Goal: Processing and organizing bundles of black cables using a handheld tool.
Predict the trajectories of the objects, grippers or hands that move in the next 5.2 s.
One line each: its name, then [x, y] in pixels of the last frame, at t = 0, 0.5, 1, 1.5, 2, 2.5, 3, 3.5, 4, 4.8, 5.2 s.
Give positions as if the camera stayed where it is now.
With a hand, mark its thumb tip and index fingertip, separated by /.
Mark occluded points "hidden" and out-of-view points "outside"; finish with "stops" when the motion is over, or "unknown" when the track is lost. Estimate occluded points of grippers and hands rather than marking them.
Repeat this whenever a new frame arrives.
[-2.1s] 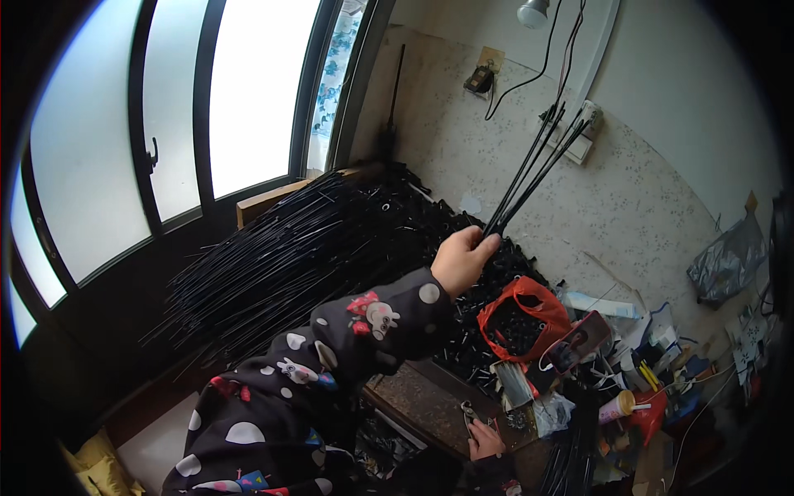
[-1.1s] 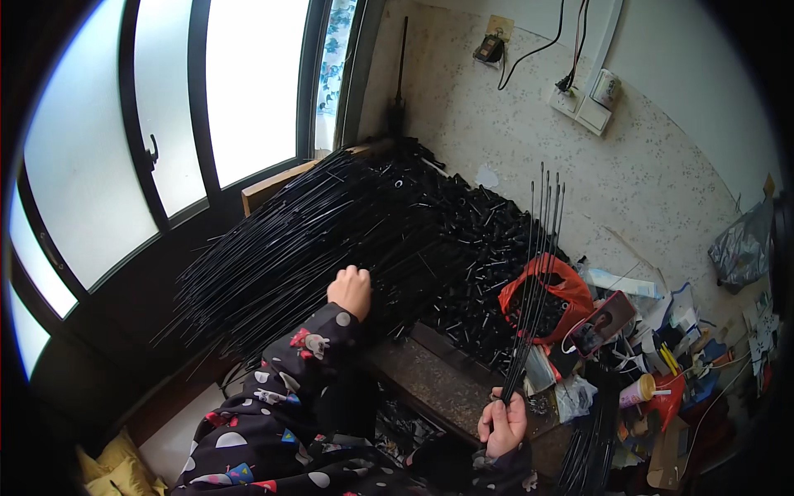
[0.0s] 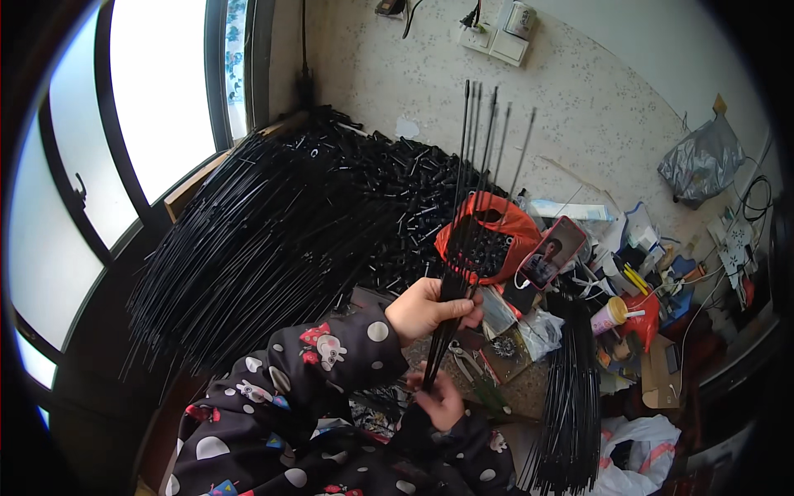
bundle of thin black rods: [457, 279] [425, 347] [417, 346] [408, 343] [406, 344] [406, 340] [415, 321] [417, 323] [414, 342] [411, 341] [409, 337]
short silver wire: hidden hidden hidden hidden hidden hidden hidden [463, 338] [459, 348] [451, 364] [413, 360]
left hand: [467, 305]/[476, 305] [413, 392]/[424, 377] [400, 400]/[429, 388] [407, 391]/[426, 376] [410, 393]/[431, 375] [422, 388]/[433, 376] [437, 383]/[453, 375] [444, 347]/[454, 338] [445, 367]/[455, 353] [445, 382]/[458, 364] [420, 386]/[436, 360]
right hand: [428, 381]/[424, 363] [477, 286]/[449, 291] [475, 324]/[442, 327] [432, 359]/[411, 348] [411, 382]/[404, 366] [424, 360]/[420, 338] [490, 316]/[492, 311] [478, 345]/[474, 330] unknown

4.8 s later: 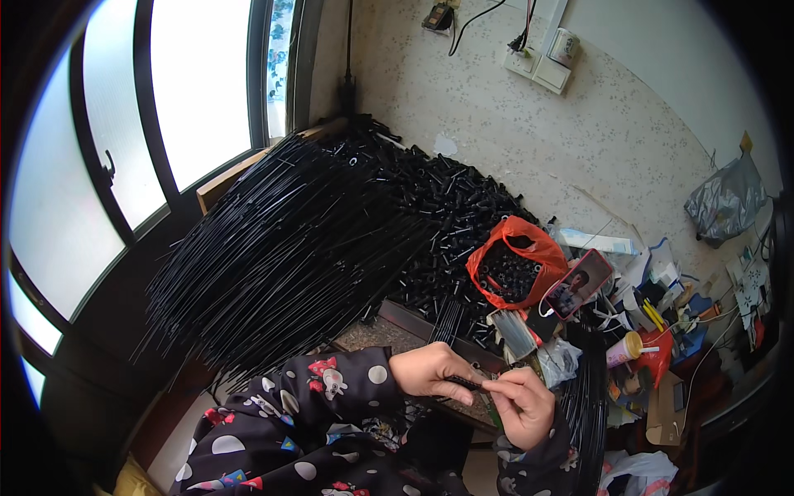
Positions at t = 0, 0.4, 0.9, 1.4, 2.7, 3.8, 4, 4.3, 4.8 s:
bundle of thin black rods: [442, 360] [438, 355] [424, 364] [426, 342] [420, 364] stops
short silver wire: [479, 386] [445, 379] hidden hidden hidden hidden hidden hidden hidden
left hand: [470, 401]/[483, 385] [440, 403]/[459, 380] [400, 414]/[433, 375] [409, 387]/[435, 351] [397, 422]/[425, 378] unknown
right hand: [495, 397]/[489, 381] [471, 387]/[464, 372] [470, 389]/[458, 378] [461, 385]/[396, 388] [465, 342]/[462, 336] [458, 338]/[456, 333] [458, 337]/[455, 332] [457, 333]/[455, 328] [473, 338]/[466, 333]

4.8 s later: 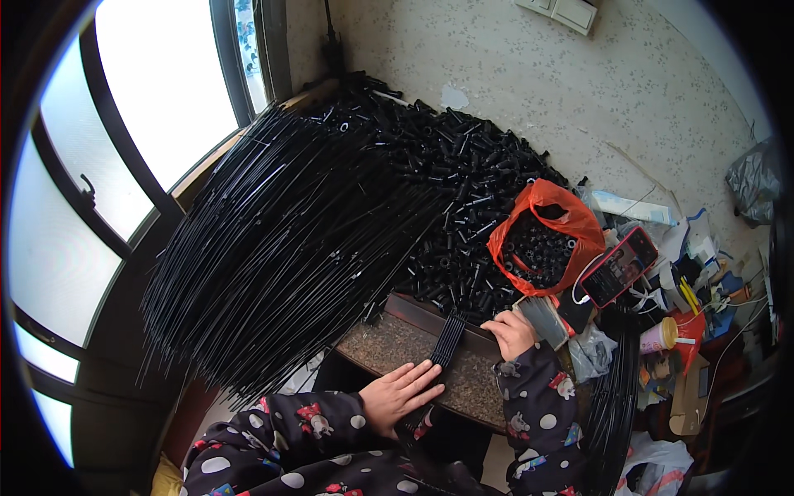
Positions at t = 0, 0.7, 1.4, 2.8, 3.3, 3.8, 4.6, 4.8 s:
bundle of thin black rods: [438, 366] [438, 366] [436, 374] [436, 376] [436, 376] [435, 376] [419, 425] [474, 493]
right hand: [495, 331]/[487, 326] [475, 324]/[474, 316] [514, 329]/[511, 324] [484, 337]/[479, 331] [482, 330]/[479, 325] [501, 334]/[493, 328] [449, 493]/[438, 459] outside

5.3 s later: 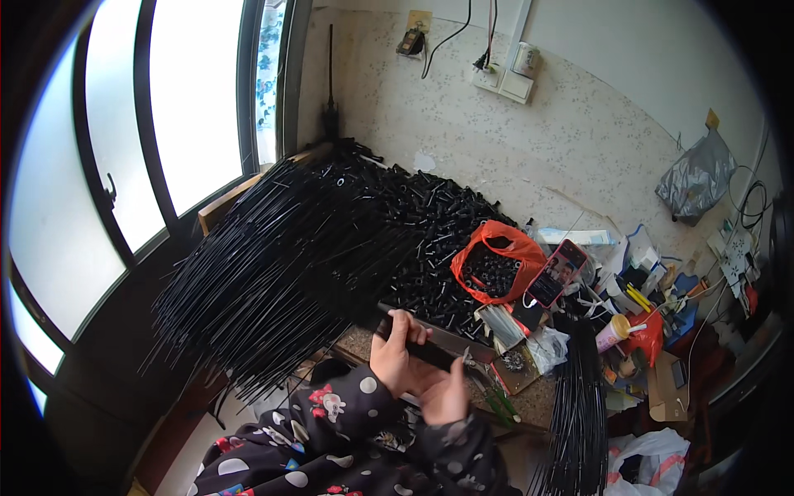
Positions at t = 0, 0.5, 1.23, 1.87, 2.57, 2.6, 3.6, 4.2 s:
bundle of thin black rods: [416, 347] [465, 366] [436, 398] [436, 391] [423, 410] [423, 410] [426, 418] [415, 435]
black plastic flanged tube: hidden hidden hidden hidden hidden hidden [413, 243] [388, 338]
left hand: [411, 326]/[422, 328] [463, 340]/[470, 319] [446, 258]/[452, 236] [469, 256]/[471, 242] [435, 231]/[436, 218] [430, 229]/[431, 218] [412, 258]/[415, 250] [378, 346]/[374, 335]
right hand: [460, 363]/[438, 355] [465, 365]/[455, 359] [446, 378]/[440, 376] [447, 373]/[442, 371] [447, 373]/[441, 373] [447, 372]/[441, 372] [453, 376]/[445, 376] [444, 391]/[439, 391]

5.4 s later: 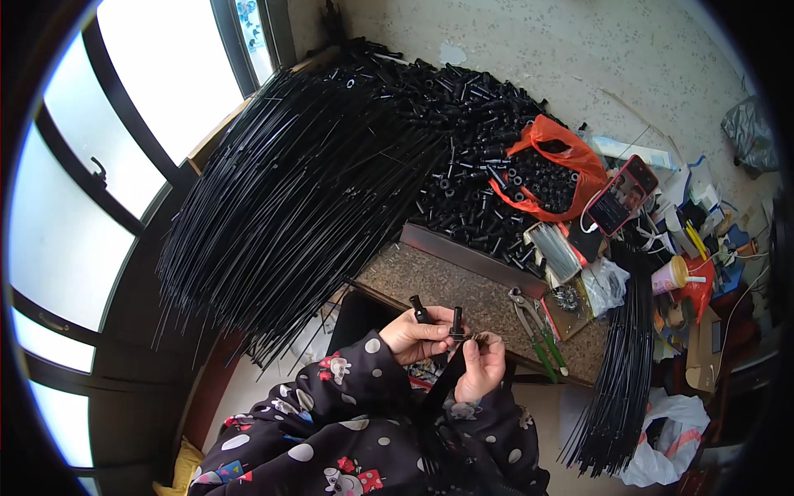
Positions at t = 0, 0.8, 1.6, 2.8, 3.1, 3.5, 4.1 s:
black plastic sleeve: [421, 311] [419, 309] [420, 321] [423, 324] [419, 323] [424, 296] [466, 310]
left hand: [446, 329]/[456, 321] [445, 331]/[454, 320] [449, 342]/[454, 324] [445, 347]/[451, 335] [438, 343]/[443, 336] [453, 311]/[471, 301] [464, 327]/[473, 302]
right hand: [473, 341]/[479, 336] [468, 340]/[475, 335] [461, 342]/[463, 338] [459, 353]/[442, 339] [454, 354]/[436, 342] [447, 355]/[438, 345] [456, 350]/[449, 346]

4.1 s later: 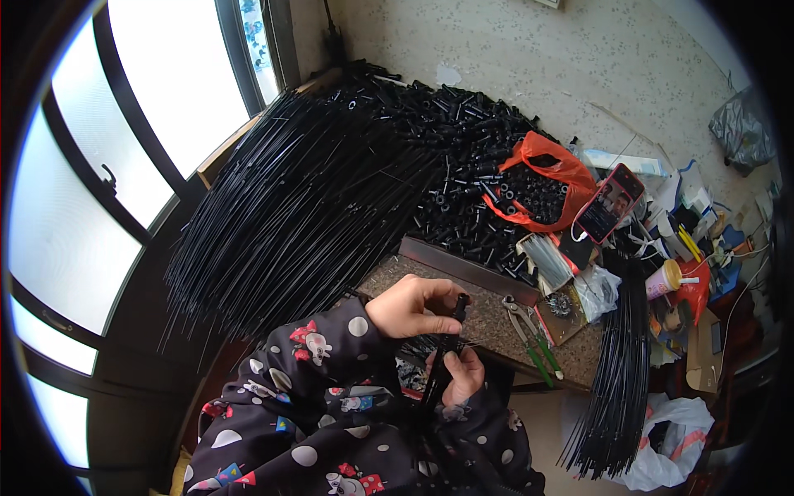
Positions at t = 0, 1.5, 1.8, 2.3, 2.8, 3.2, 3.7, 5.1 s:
bundle of thin black rods: [432, 394] [430, 396] [431, 396] [428, 396] [430, 401] [441, 392] [430, 353] [433, 344]
black plastic flanged tube: [452, 340] [443, 347] [448, 347] [462, 349] [466, 359] [462, 381] [452, 338] [444, 329]
black plastic sleeve: [459, 311] [446, 323] [455, 327] [476, 328] [482, 340] [477, 370] [458, 322] [451, 306]
left hand: [457, 326]/[465, 304] [442, 336]/[444, 326] [445, 339]/[452, 326] [448, 364]/[460, 339] [452, 367]/[456, 351] [436, 373]/[457, 354] [455, 351]/[459, 306] [449, 354]/[454, 336]
right hand: [452, 352]/[445, 349] [446, 360]/[439, 351] [450, 361]/[442, 347] [464, 366]/[452, 350] [465, 370]/[452, 353] [436, 380]/[437, 365] [442, 357]/[448, 348] [438, 350]/[452, 338]

